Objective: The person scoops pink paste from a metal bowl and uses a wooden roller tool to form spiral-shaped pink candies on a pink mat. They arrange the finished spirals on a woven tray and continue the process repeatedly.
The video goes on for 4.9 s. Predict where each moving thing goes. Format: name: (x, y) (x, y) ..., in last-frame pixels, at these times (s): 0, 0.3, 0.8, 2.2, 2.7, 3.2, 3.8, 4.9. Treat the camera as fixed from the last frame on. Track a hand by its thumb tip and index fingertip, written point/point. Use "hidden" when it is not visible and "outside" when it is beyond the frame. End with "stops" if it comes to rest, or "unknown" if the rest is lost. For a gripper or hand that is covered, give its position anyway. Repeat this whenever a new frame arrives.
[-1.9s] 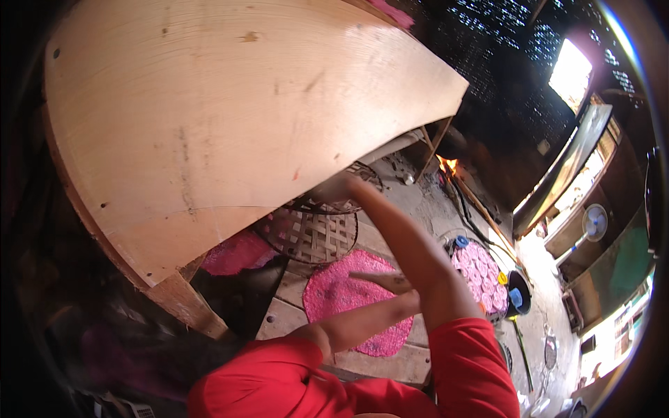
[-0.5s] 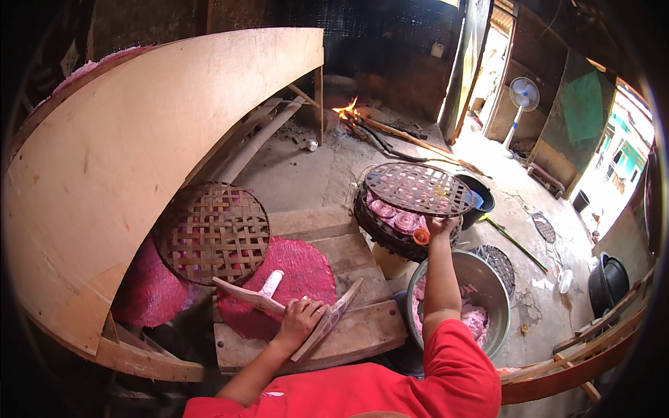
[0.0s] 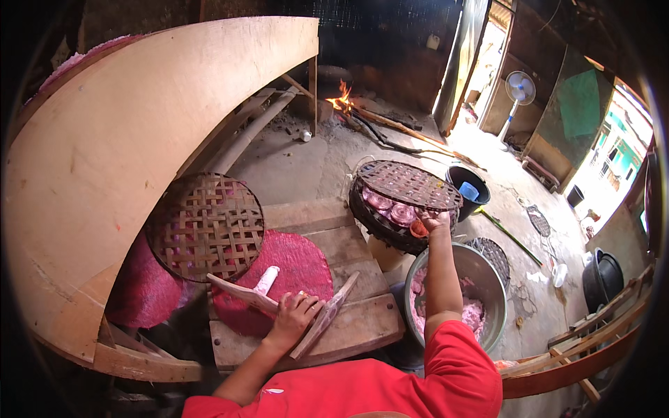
round woven bamboo tray: (410, 185) (406, 195) (424, 198) (424, 198) (424, 198) (424, 198) (424, 198) hidden
pink mat with paste spirals: (89, 54) (89, 54) (89, 54) (108, 55) (103, 57) (130, 37) (382, 103) (406, 199)
left hand: (313, 315)/(321, 302) (305, 322)/(314, 304) (209, 254)/(204, 230) (44, 85)/(38, 97) unknown
right hand: (443, 200)/(433, 191) (448, 217)/(439, 210) (448, 205)/(443, 212) outside/(195, 1) outside outside (445, 79)/(445, 74) (458, 204)/(455, 197)

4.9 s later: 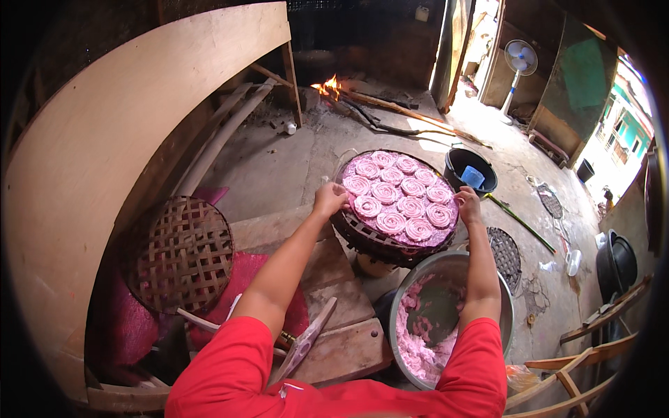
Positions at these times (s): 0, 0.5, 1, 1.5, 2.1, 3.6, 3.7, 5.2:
wooden press with gold metal barrel: (304, 341) (304, 341) (304, 352) (292, 366) (166, 323) (212, 278) (207, 276) (186, 246)
T-shaped wooden plunger: (214, 325) (214, 325) (214, 325) (214, 325) (214, 325) (160, 262) (157, 262) (149, 233)
paste-covered scooping stick: hidden hidden hidden hidden (444, 360) (213, 329) (215, 325) (301, 258)
left hand: (347, 193)/(345, 193) (341, 190)/(331, 174) (189, 321)/(185, 315) (242, 341)/(216, 320) (183, 317)/(177, 309) (215, 267)/(208, 261) (208, 263)/(200, 257) (180, 232)/(168, 229)
right hand: (460, 199)/(456, 191) (396, 246)/(391, 236) (334, 341)/(311, 325) (330, 362)/(321, 345) (441, 366)/(451, 367) (277, 324)/(257, 307) (287, 327)/(269, 308) (366, 331)/(348, 310)

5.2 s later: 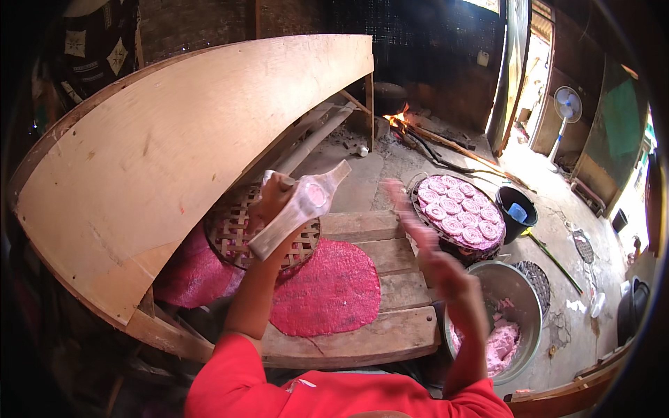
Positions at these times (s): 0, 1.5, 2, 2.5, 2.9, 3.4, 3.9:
round woven bamboo tray: (251, 228) (251, 228) (251, 228) (261, 229) (213, 240) (195, 254) (195, 254)
wooden press with gold metal barrel: (308, 203) (318, 316) (333, 310) (405, 273) (418, 271) (407, 276) (418, 275)
T-shaped wooden plunger: (271, 188) (355, 292) (397, 293) (458, 269) (471, 271) (461, 276) (473, 274)
paste-covered scooping stick: (410, 217) hidden (456, 361) stops
left hand: (307, 191)/(296, 187) (331, 336)/(334, 325) (328, 336)/(337, 319) (262, 260)/(263, 257) (213, 264)/(209, 259) (320, 313)/(308, 287) (338, 314)/(339, 306)
right hand: (442, 283)/(433, 263) (356, 323)/(360, 270) (415, 330)/(352, 339) (455, 322)/(391, 305) (463, 322)/(406, 296) (456, 320)/(397, 300) (468, 321)/(404, 297)

